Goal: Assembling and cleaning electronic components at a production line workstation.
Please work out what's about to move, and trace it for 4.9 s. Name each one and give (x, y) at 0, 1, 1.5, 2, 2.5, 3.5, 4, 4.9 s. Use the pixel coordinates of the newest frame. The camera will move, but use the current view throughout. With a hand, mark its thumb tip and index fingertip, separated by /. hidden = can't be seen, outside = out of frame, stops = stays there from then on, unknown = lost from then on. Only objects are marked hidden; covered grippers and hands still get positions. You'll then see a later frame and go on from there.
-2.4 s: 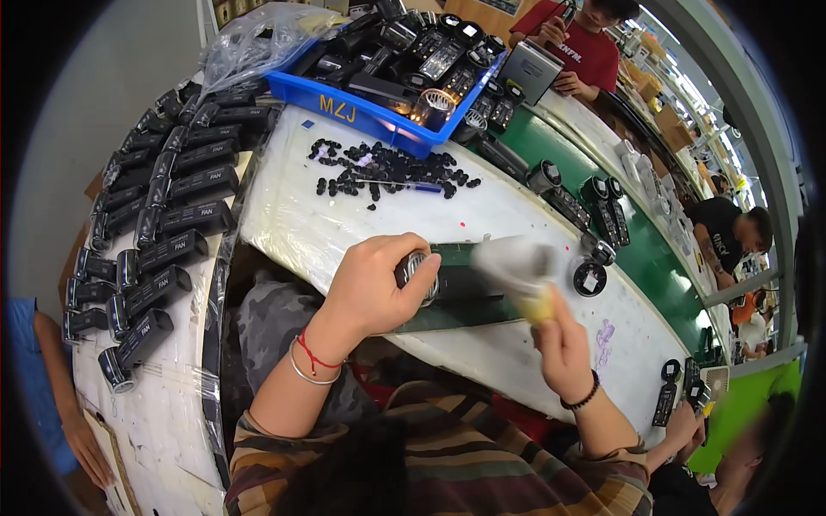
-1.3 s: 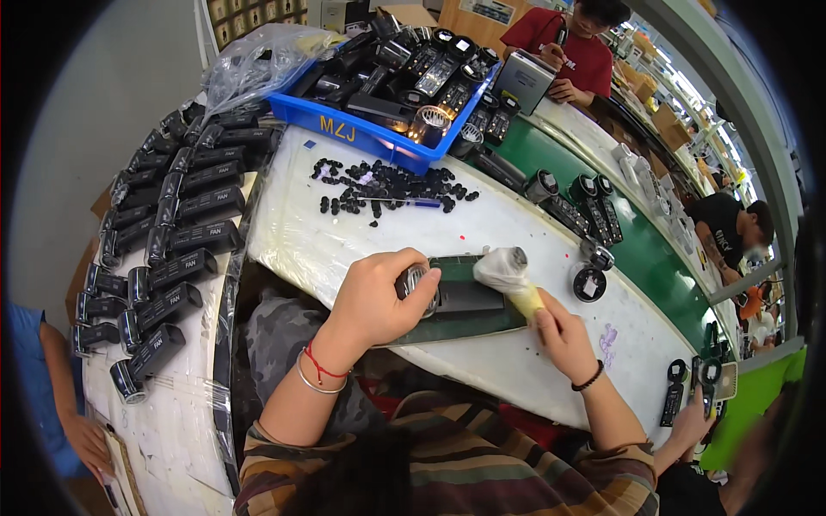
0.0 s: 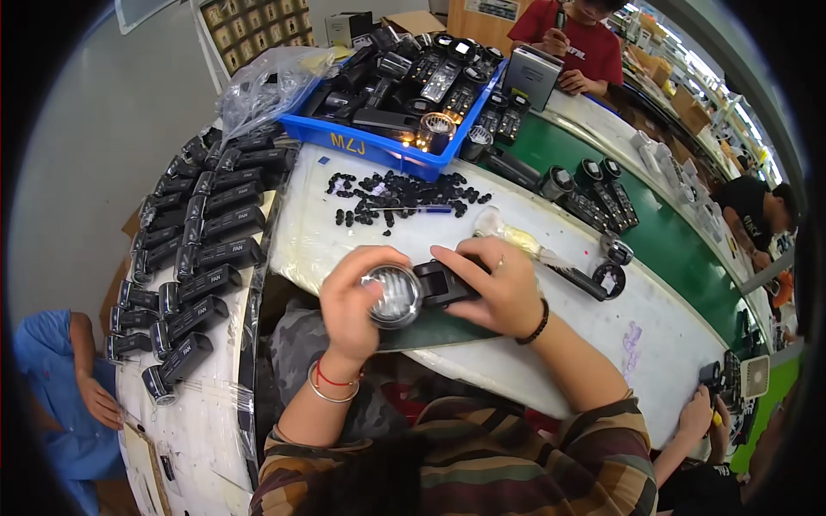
black handheld fan: (429, 286) (457, 257) (437, 273) (194, 193) (163, 207) (171, 221) stops
left hand: (378, 281)/(403, 259) (444, 281)/(434, 230) (464, 324)/(440, 262) (224, 191)/(211, 186) (173, 211)/(160, 197) (172, 514)/(169, 514) (167, 450)/(148, 432) (498, 302)/(515, 241)
right hand: (450, 308)/(436, 256) (470, 259)/(469, 228) (457, 287)/(447, 251) (451, 284)/(433, 294) (443, 302)/(428, 313) (442, 308)/(435, 314) (490, 209)/(480, 203) (714, 477)/(704, 442)

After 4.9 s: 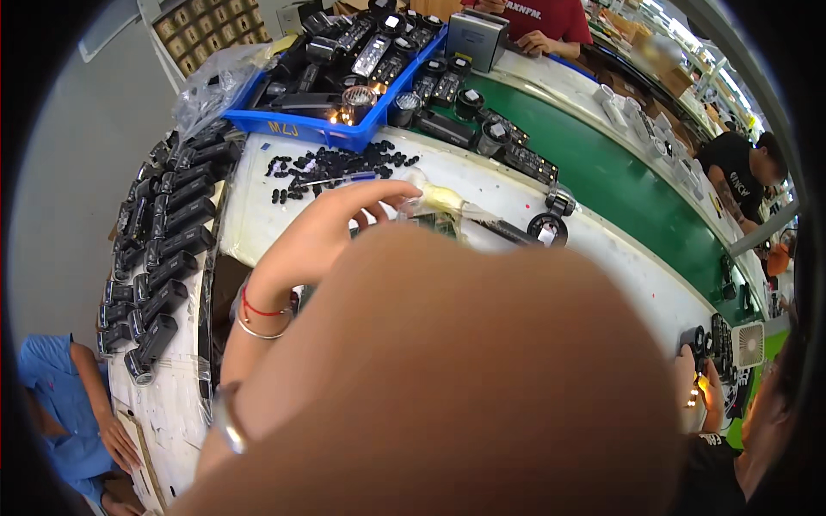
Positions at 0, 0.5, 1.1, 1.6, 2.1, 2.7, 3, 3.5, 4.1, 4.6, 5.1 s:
clear plastic template: hidden (383, 247) (371, 248) (373, 245) (373, 245) (373, 245) (373, 245) (373, 245) (373, 247) (383, 258) (380, 269)
small black oval piece: hidden hidden hidden hidden hidden hidden hidden (427, 151) (414, 244) hidden hidden
left hand: (399, 257)/(415, 194) (372, 260)/(366, 214) (348, 244)/(346, 214) (336, 234)/(336, 213) (365, 334)/(356, 331) (158, 359)/(161, 382) (98, 410)/(112, 424) (110, 458)/(105, 456) (355, 270)/(352, 226) (368, 282)/(370, 244) (319, 276)/(344, 245)
right hand: (636, 497)/(616, 439) (498, 216)/(478, 222) (360, 365)/(347, 389) (538, 470)/(520, 475) (613, 257)/(563, 322) (426, 160)/(429, 152) (422, 163)/(421, 153) (425, 162)/(432, 152) (413, 229)/(414, 222) (389, 244)/(391, 235) (398, 265)/(391, 252)

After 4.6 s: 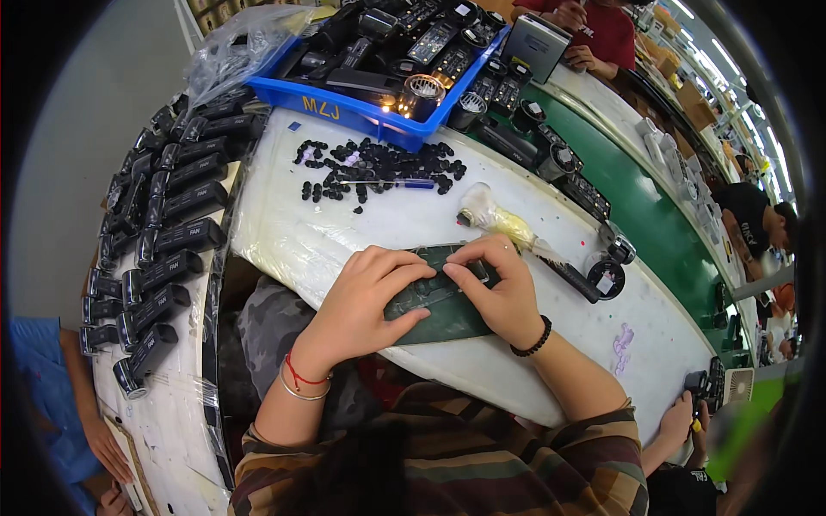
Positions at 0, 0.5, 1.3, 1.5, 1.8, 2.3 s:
left hand: (420, 313)/(428, 271) (403, 336)/(436, 296) unknown
right hand: (449, 273)/(453, 263) (456, 297)/(451, 282) (455, 294)/(450, 278) (454, 295)/(451, 278) (455, 298)/(447, 281) (452, 304)/(444, 279)

